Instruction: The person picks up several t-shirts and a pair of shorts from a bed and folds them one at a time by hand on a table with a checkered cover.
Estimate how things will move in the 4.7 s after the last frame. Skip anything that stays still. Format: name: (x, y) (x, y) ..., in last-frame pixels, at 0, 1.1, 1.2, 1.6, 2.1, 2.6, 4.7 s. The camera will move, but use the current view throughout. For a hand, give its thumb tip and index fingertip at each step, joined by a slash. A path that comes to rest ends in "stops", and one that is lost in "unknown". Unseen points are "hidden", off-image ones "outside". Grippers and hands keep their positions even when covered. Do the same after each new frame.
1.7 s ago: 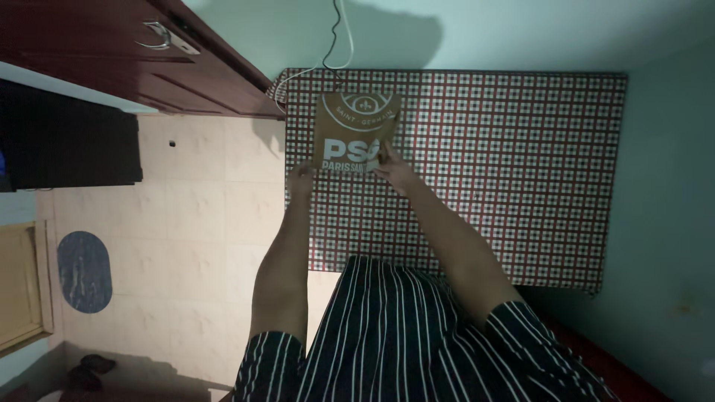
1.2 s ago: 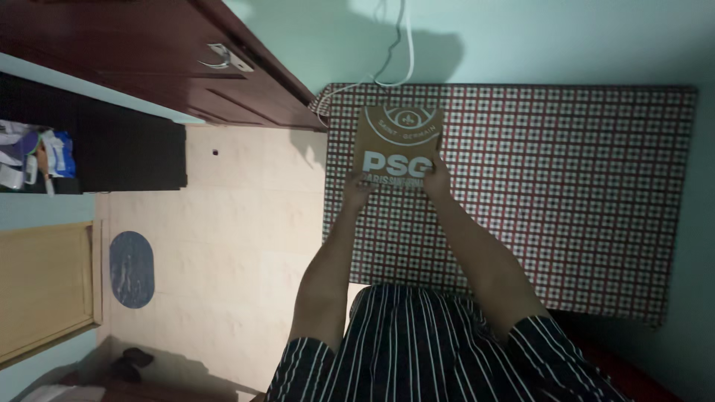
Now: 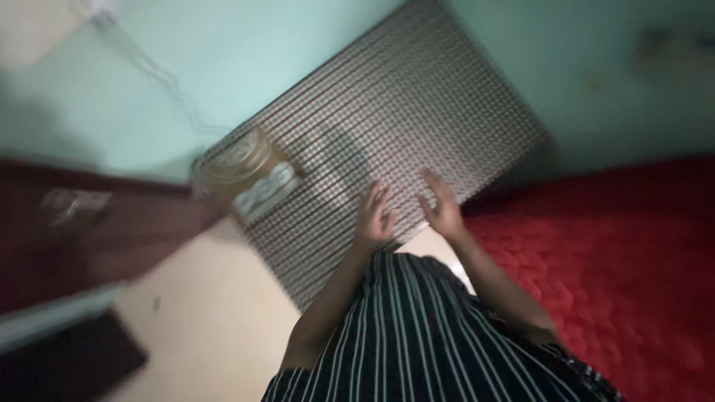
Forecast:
left hand: (394, 211)/(388, 187) outside outside unknown
right hand: (420, 197)/(423, 176) outside outside unknown

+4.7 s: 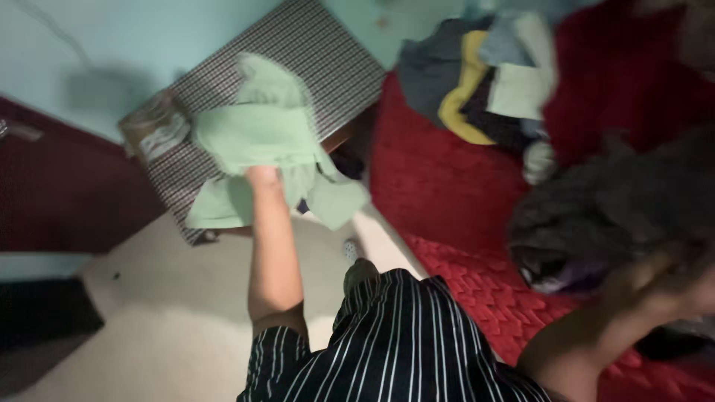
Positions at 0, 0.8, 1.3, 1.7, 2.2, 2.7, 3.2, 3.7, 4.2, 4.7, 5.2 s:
green Kakashi t-shirt: (271, 145) (242, 116) (239, 48) (250, 34) (193, 46) (207, 95) (223, 106) (218, 95) (177, 87) (246, 87) (257, 88)
left hand: (257, 132)/(246, 113) (215, 131)/(207, 106) (248, 105)/(246, 93) (203, 108)/(195, 101) (97, 80)/(83, 62) (187, 123)/(181, 117) (159, 101)/(159, 99) (177, 147)/(179, 147) (193, 140)/(189, 129) (300, 135)/(303, 134) (239, 175)/(219, 176)

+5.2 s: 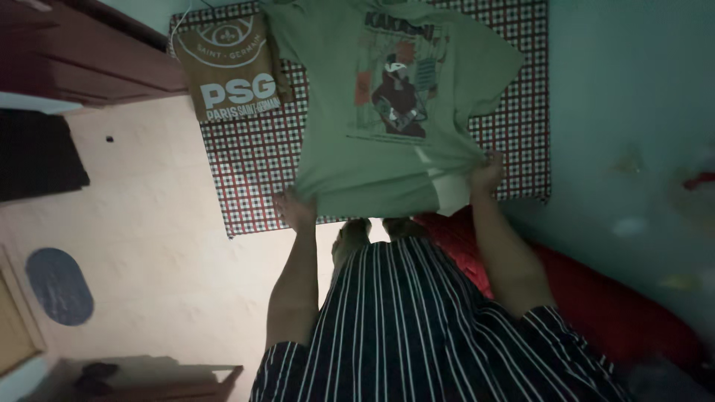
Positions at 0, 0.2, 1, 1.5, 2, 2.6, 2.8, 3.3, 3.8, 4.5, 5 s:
green Kakashi t-shirt: (393, 109) (395, 106) (403, 109) (412, 117) (399, 117) (385, 132) (378, 129) (357, 127) (382, 125) (404, 116) (417, 103)
left hand: (315, 199)/(291, 189) (321, 203)/(310, 197) (345, 223)/(345, 209) (336, 216)/(338, 205) (341, 223)/(337, 214) (330, 247)/(327, 237) (320, 246)/(317, 233) (313, 235)/(308, 232) (334, 213)/(321, 202) (379, 116)/(368, 80) (370, 89)/(352, 45)
right hand: (486, 157)/(485, 152) (478, 129)/(495, 122) (296, 51)/(302, 32) (371, 68)/(375, 53) (303, 22)/(303, 5) (413, 10)/(415, 3) (329, 10)/(326, 6) (416, 128)/(437, 119) (465, 150)/(473, 143) (529, 41)/(534, 38) (519, 36)/(515, 36)

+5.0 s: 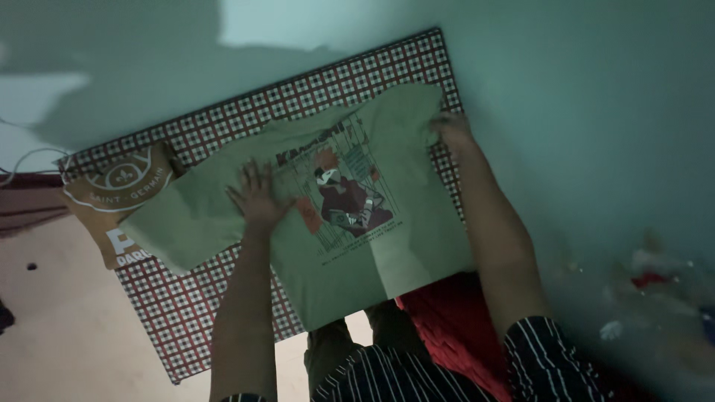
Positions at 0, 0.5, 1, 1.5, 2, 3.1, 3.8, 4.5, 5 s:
green Kakashi t-shirt: (349, 203) (345, 195) (331, 211) (326, 220) (328, 223) (329, 225) (319, 228) (330, 250) (342, 259)
left hand: (296, 198)/(265, 161) (281, 188)/(258, 150) (291, 234)/(274, 201) (281, 251)/(265, 210) (283, 251)/(267, 210) (282, 250)/(266, 210) (271, 256)/(252, 221) (436, 233)/(433, 222) (433, 231)/(434, 225)
right hand: (433, 123)/(431, 119) (441, 129)/(452, 115) (450, 141)/(451, 136) (442, 128)/(433, 127) (412, 138)/(412, 135) (479, 122)/(484, 105) (458, 171)/(458, 159) (443, 235)/(448, 231) (466, 234)/(477, 231)

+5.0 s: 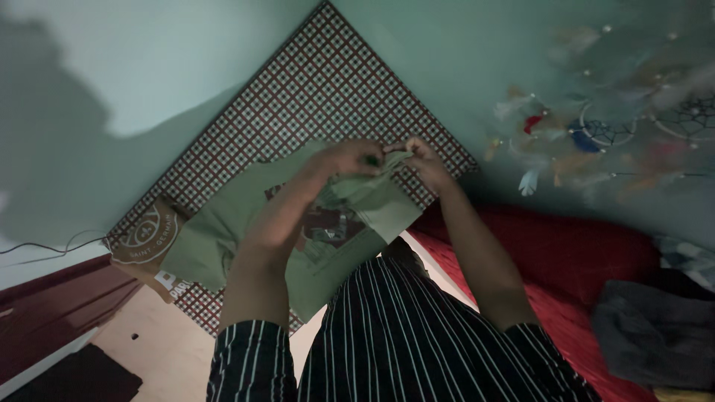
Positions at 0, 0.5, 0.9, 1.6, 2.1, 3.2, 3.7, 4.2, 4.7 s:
green Kakashi t-shirt: (313, 221) (321, 220) (329, 220) (327, 217) (325, 219) (287, 177) (287, 190) (275, 202) (311, 181)
left hand: (377, 169)/(378, 164) (382, 144)/(374, 136) (408, 127)/(416, 118) (251, 214)/(230, 197) (234, 211)/(224, 208) (198, 262)/(168, 275) (132, 273)/(115, 273) (130, 239)/(112, 236) (210, 155)/(208, 151)
right hand: (404, 159)/(409, 153) (407, 177)/(400, 163) (420, 162)/(415, 147) (398, 162)/(400, 140) (353, 139)/(354, 134) (315, 293)/(306, 275) (307, 314)/(305, 296) (303, 294)/(309, 290) (363, 249)/(371, 236)

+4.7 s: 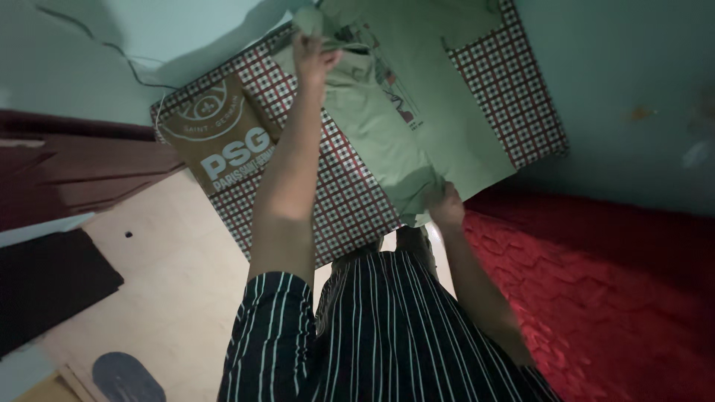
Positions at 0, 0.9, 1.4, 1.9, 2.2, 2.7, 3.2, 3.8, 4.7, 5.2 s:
green Kakashi t-shirt: (408, 103) (406, 102) (404, 91) (401, 83) (405, 80) (405, 82) (405, 74) (403, 77) (408, 116) (412, 125)
left hand: (315, 36)/(309, 34) (359, 126)/(348, 118) (345, 106)/(334, 101) (353, 128)/(346, 127) (336, 79)/(323, 81) (307, 56)/(303, 56) (330, 82)/(324, 84) (317, 88)/(302, 86) (392, 188)/(378, 183) (406, 200)/(395, 200)
right hand: (432, 195)/(443, 185) (436, 201)/(453, 183) (390, 147)/(395, 132) (371, 93)/(377, 79) (385, 102)/(384, 90) (404, 120)/(406, 102) (393, 84)/(400, 71) (396, 81)/(399, 75) (436, 192)/(446, 182) (432, 206)/(433, 202)

